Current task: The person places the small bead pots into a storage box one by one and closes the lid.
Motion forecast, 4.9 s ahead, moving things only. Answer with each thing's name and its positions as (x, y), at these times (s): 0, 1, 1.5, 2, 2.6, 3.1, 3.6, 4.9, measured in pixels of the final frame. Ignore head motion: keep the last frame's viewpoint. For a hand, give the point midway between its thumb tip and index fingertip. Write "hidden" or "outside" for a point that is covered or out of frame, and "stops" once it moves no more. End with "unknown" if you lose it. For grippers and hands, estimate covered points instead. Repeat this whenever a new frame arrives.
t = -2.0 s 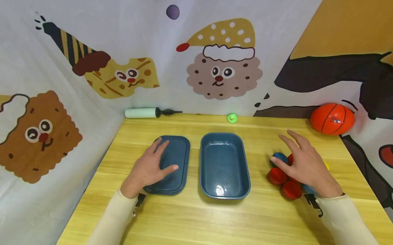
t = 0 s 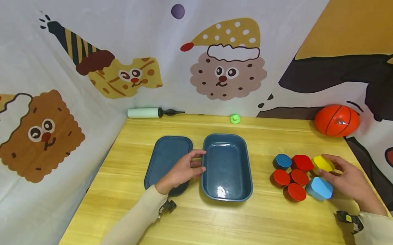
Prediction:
yellow square bead pot: (322, 165) (275, 154) (239, 162) (217, 176) (213, 184) stops
right hand: (323, 162) (276, 154) (239, 162) (216, 178) (213, 184) (230, 168) (262, 159) (317, 181)

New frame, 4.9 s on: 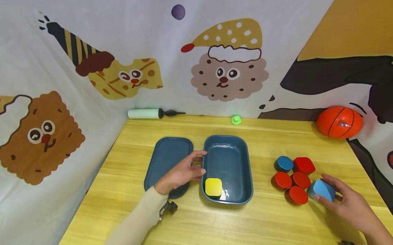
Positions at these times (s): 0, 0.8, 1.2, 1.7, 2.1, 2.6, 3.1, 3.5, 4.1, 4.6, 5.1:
light blue square bead pot: (322, 191) (327, 184) (308, 174) (272, 170) (247, 173) (233, 185) (231, 188) stops
right hand: (320, 184) (327, 180) (308, 171) (271, 169) (244, 173) (229, 185) (227, 190) (228, 185) (256, 167) (294, 159) (308, 160)

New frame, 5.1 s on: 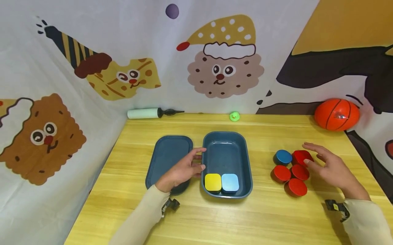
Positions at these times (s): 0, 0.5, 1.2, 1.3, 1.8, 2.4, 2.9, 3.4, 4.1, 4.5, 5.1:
red square bead pot: (302, 158) (302, 158) (302, 151) (300, 151) (276, 147) (245, 150) (224, 156) (212, 163) stops
right hand: (306, 153) (306, 158) (306, 150) (304, 150) (279, 147) (247, 150) (225, 157) (212, 165) (212, 164) (223, 160) (261, 155)

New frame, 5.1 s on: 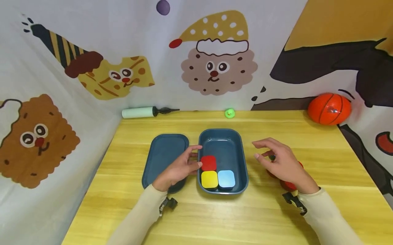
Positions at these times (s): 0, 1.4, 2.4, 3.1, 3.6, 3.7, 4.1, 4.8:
red round bead pot: (300, 165) (294, 167) (286, 155) (251, 150) (231, 154) (227, 157) (223, 163) (224, 164)
right hand: (255, 151) (298, 168) (289, 155) (252, 150) (229, 155) (225, 159) (221, 164) (222, 165)

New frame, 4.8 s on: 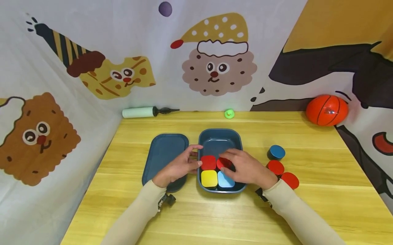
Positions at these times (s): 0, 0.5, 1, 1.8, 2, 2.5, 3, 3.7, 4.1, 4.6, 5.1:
red round bead pot: (290, 180) (290, 180) (290, 180) (290, 180) (290, 180) (290, 179) (294, 168) (263, 158) (238, 149) (217, 147) (209, 149)
right hand: (222, 164) (239, 153) (266, 149) (286, 170) (287, 176) (289, 180) (292, 168) (260, 156) (236, 149) (215, 148) (208, 149)

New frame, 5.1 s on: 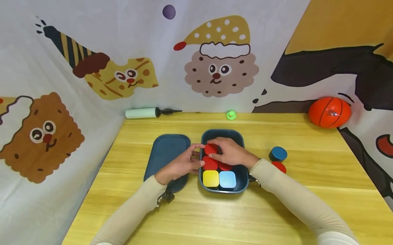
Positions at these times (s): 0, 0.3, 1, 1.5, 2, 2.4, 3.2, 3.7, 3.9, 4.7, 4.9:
blue round bead pot: (278, 154) (278, 154) (278, 154) (278, 154) (278, 154) (278, 154) (277, 149) (269, 141) (259, 138) (227, 144) (224, 146)
right hand: (209, 150) (209, 149) (224, 141) (253, 137) (272, 140) (277, 148) (280, 149) (271, 140) (262, 138) (227, 144) (224, 147)

